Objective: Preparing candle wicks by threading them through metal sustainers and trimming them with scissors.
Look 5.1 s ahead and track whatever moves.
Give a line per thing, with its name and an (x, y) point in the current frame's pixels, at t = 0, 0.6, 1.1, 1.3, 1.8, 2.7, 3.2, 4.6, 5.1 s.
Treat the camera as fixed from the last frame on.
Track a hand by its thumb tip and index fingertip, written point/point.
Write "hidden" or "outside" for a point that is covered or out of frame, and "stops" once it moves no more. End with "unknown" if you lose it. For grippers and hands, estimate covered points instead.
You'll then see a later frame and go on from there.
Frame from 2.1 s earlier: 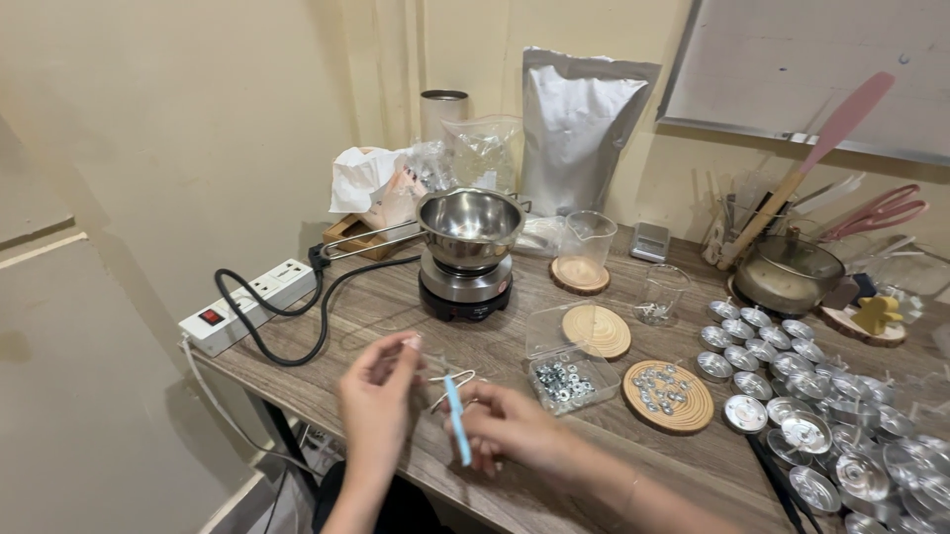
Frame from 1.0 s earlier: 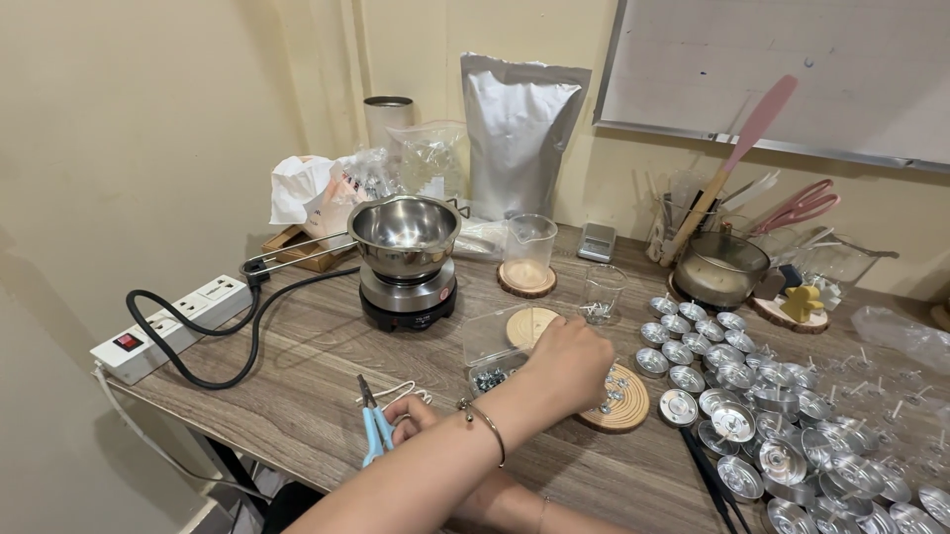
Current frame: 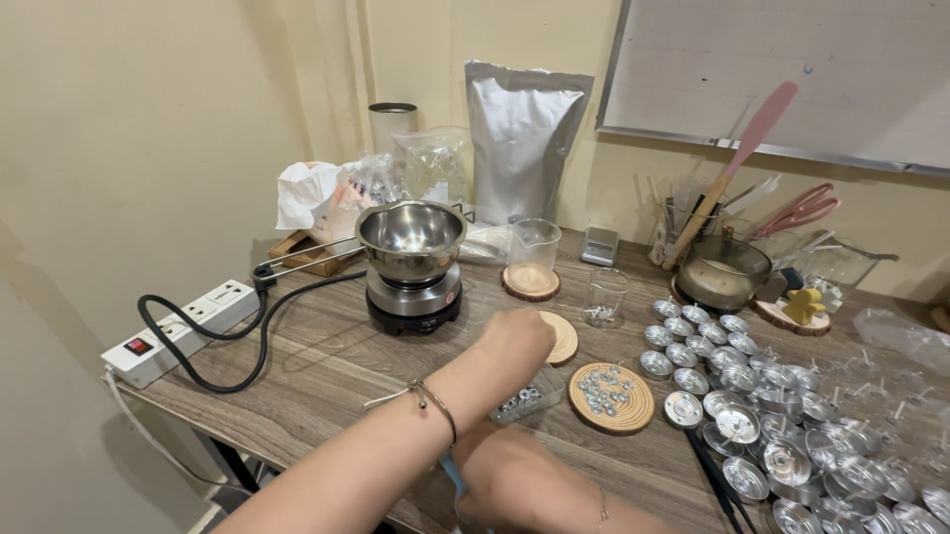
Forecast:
light blue scissors: (451, 472) (489, 475) (489, 480) stops
white wick string: (386, 398) (386, 398) (386, 398) (385, 405) (383, 420) (406, 402) (419, 396) (406, 408) (409, 401)
metal wick sustainer: hidden hidden hidden hidden (362, 385) (406, 351) stops
left hand: (531, 346)/(534, 349) (535, 361)/(540, 358) (532, 356)/(539, 354) (512, 360)/(516, 352) (357, 390)/(362, 393) (402, 367)/(406, 351) (394, 370)/(400, 353) (396, 373)/(408, 356) (401, 370)/(410, 357)
right hand: (469, 499)/(470, 465) (503, 487)/(514, 465) (441, 454)/(448, 444) (451, 431)/(463, 420) (387, 408)/(378, 392) (417, 356)/(411, 359) (416, 359)/(413, 355) (409, 363)/(413, 363) (406, 362)/(410, 374)

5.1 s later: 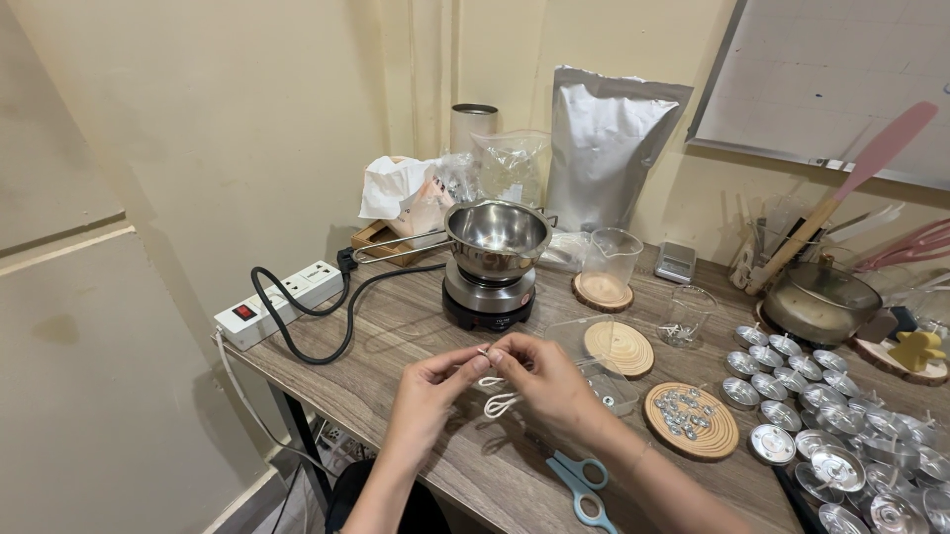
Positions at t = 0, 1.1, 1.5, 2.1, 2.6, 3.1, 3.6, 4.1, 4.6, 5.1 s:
light blue scissors: (579, 482) (579, 482) (579, 482) (564, 464) (523, 429) (502, 403) (504, 399) (495, 457) (494, 409) (496, 410)
white wick string: (499, 395) (502, 382) (504, 383) (504, 377) (500, 373) (503, 368) (502, 372) (482, 394) stops
left hand: (482, 364)/(488, 352) (485, 369)/(487, 353) (482, 368)/(484, 359) (475, 360)/(477, 354) (471, 359)/(475, 352) (469, 357)/(472, 350) (473, 361)/(478, 352) (548, 376)/(545, 360) (656, 403)/(656, 397) (655, 415)/(652, 400)
right hand: (488, 357)/(488, 369) (501, 355)/(502, 355) (509, 361)/(510, 348) (586, 483)/(589, 468) (532, 466)/(530, 432) (502, 410)/(484, 410) (508, 401)/(481, 411) (495, 439)/(493, 422) (492, 457)/(489, 411) (494, 457)/(489, 405)

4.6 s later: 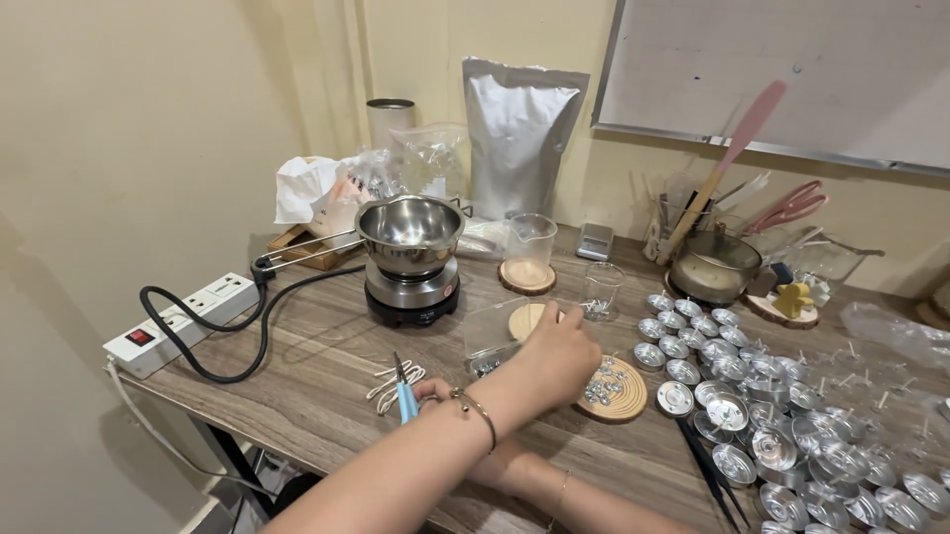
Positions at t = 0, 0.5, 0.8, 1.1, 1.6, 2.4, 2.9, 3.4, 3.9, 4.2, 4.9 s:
light blue scissors: (405, 398) (406, 399) (401, 396) (425, 397) (551, 431) (595, 451) (570, 443) (565, 452) stops
white wick string: (392, 386) (392, 386) (392, 386) (392, 386) (392, 386) (392, 386) (392, 386) (392, 386) (392, 386) (464, 397) (552, 424)
left hand: (571, 372)/(571, 366) (572, 384)/(569, 369) (562, 372)/(561, 358) (590, 349)/(584, 331) (430, 392)/(429, 374) (417, 401)/(410, 373) (431, 398)/(436, 383) (421, 388)/(429, 371) (449, 391)/(446, 386) (452, 381)/(445, 377) (541, 403)/(543, 390)
right hand: (413, 446)/(411, 401) (414, 446)/(410, 396) (414, 439)/(409, 392) (432, 425)/(431, 397) (553, 460)/(552, 423) (587, 487)/(597, 466) (566, 448)/(575, 435) (536, 402)/(544, 393) (519, 390)/(519, 382) (514, 392)/(511, 374) (568, 399)/(562, 402)

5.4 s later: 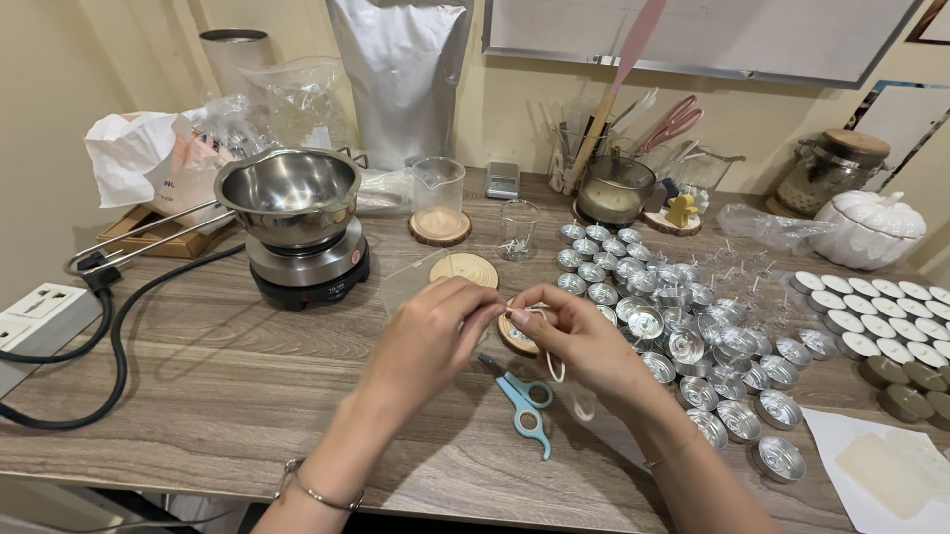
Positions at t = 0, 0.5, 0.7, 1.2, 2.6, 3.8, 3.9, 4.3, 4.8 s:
white wick string: (563, 372) (564, 359) (564, 348) (560, 330) (552, 334) (530, 351) (531, 353) (530, 352) (528, 360)
left hand: (497, 312)/(495, 302) (508, 309)/(497, 263) (442, 287)/(442, 254) (447, 321)/(448, 319) (493, 311)/(496, 302) (493, 320)/(496, 307) (494, 322)/(497, 308) (493, 318)/(496, 304) (497, 327)/(498, 311)
right hand: (516, 317)/(509, 319) (532, 299)/(521, 308) (549, 288)/(539, 295) (572, 278)/(561, 285) (515, 310)/(513, 301) (510, 319)/(503, 309) (513, 323)/(505, 313) stops

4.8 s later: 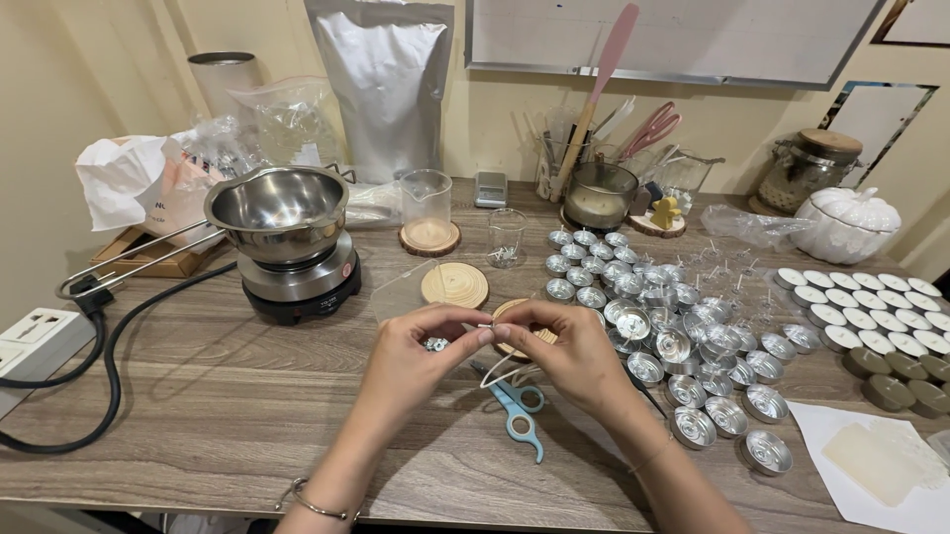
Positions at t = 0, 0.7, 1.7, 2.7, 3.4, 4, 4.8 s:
light blue scissors: (515, 409) (515, 409) (515, 409) (515, 409) (515, 409) (511, 390) (512, 373)
white wick string: (506, 366) (504, 367) (507, 364) (503, 354) (501, 370) (498, 358) (470, 350)
metal wick sustainer: (491, 326) (492, 327) (490, 322) (481, 319) (482, 322) (474, 310) (471, 305)
left hand: (487, 335)/(488, 320) (486, 336)/(489, 321) (482, 332)/(485, 319) (471, 326)/(476, 315) (476, 331)/(479, 319) (468, 320)/(468, 313) (462, 311)/(464, 305)
right hand: (500, 334)/(495, 326) (501, 332)/(491, 327) (502, 331)/(495, 325) (488, 335)/(483, 315) (490, 335)/(485, 318) (543, 406)/(542, 397) (518, 388)/(484, 373)

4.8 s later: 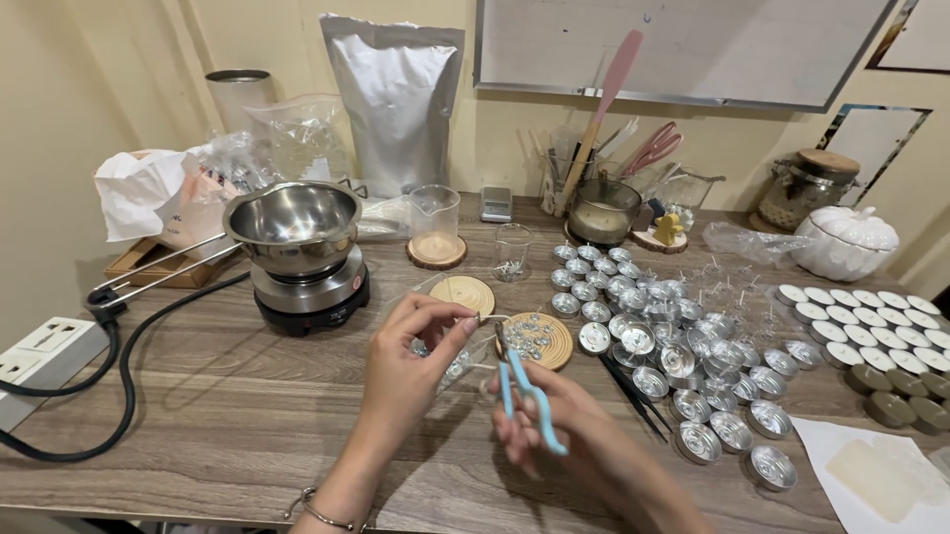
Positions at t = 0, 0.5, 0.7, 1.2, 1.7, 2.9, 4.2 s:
light blue scissors: (520, 386) (509, 388) (508, 390) (576, 419) (594, 410) (579, 432) hidden
white wick string: (477, 363) (481, 369) (477, 375) (492, 396) (492, 396) (492, 396) (483, 397)
metal wick sustainer: (478, 319) (487, 326) (486, 327) (500, 338) hidden hidden hidden
left hand: (469, 325)/(471, 319) (480, 336)/(479, 323) (481, 337)/(480, 325) (497, 346)/(489, 338) (530, 359)/(526, 347) (433, 358)/(437, 344) (456, 311)/(456, 299)
right hand: (525, 401)/(491, 386) (510, 397)/(479, 385) (510, 399)/(480, 389) (572, 453)/(572, 403) (589, 431)/(598, 405) (585, 450)/(589, 413) (499, 376)/(500, 363)

